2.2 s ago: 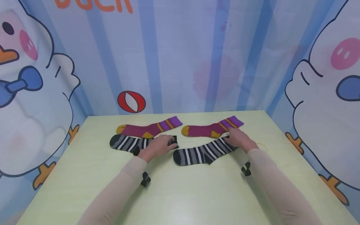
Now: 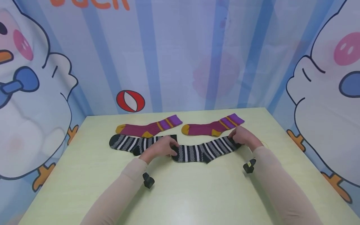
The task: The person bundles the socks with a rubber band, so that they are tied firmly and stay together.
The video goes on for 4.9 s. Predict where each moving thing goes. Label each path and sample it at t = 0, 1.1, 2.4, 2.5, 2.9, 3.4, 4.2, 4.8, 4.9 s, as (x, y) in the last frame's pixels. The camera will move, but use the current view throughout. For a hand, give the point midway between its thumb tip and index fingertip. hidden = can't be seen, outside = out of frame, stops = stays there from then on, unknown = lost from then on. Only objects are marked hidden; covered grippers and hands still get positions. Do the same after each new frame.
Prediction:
black and white striped sock: (205, 151) (199, 151) (179, 154) (179, 156) stops
left hand: (178, 148) (173, 146) (151, 146) (150, 146) (150, 150) (151, 152) (149, 155) stops
right hand: (228, 136) (225, 139) (209, 145) (208, 145) (206, 148) stops

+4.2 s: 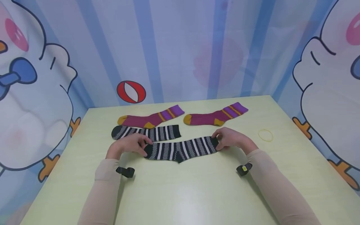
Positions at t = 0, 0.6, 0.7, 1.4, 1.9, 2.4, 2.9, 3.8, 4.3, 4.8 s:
left hand: (152, 147) (151, 147) (151, 147) (141, 134) (131, 129) (127, 129) (124, 128) (123, 132) (122, 132) unknown
right hand: (211, 140) (211, 141) (211, 141) (204, 136) (188, 130) (181, 126) (178, 126) (176, 129) stops

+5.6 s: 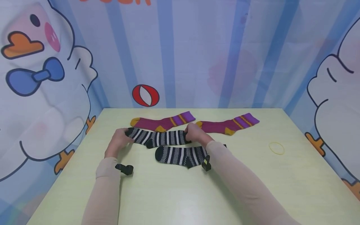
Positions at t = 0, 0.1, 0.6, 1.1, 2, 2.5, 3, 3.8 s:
black and white striped sock: (156, 139) (156, 139) (156, 139) (155, 138) (155, 138) (156, 136) (163, 133) (175, 133)
left hand: (134, 133) (134, 133) (134, 133) (134, 132) (130, 127) (130, 124) (136, 124) (147, 126)
right hand: (189, 133) (189, 133) (188, 135) (185, 133) (185, 129) (186, 131) (192, 128) (207, 129)

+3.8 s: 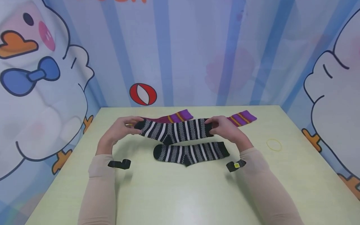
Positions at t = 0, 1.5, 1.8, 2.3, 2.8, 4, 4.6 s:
black and white striped sock: (173, 132) (191, 150) (191, 150) (189, 152) stops
left hand: (145, 124) (161, 142) (163, 144) (161, 144) (162, 145) (161, 145) (161, 148)
right hand: (205, 127) (226, 141) (226, 142) (221, 144) stops

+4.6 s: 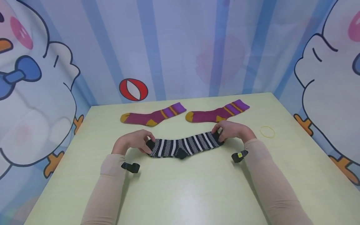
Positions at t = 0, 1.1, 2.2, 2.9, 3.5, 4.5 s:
left hand: (155, 144) (154, 145) (155, 141) (154, 141) (155, 140) (140, 116)
right hand: (213, 135) (213, 136) (214, 136) (214, 136) (213, 136) (185, 110)

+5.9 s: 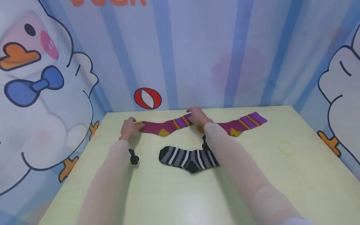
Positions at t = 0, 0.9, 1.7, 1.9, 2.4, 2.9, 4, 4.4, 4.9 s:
maroon sock with purple cuff: (165, 128) (166, 128) (165, 129) (165, 128) (166, 129) (176, 135) (198, 145) (200, 148) (199, 148)
left hand: (142, 122) (145, 125) (145, 124) (144, 124) (146, 122) (153, 123) (169, 136) stops
right hand: (187, 114) (189, 121) (191, 121) (190, 120) (187, 116) (199, 121) (231, 133) (233, 137) (234, 137)

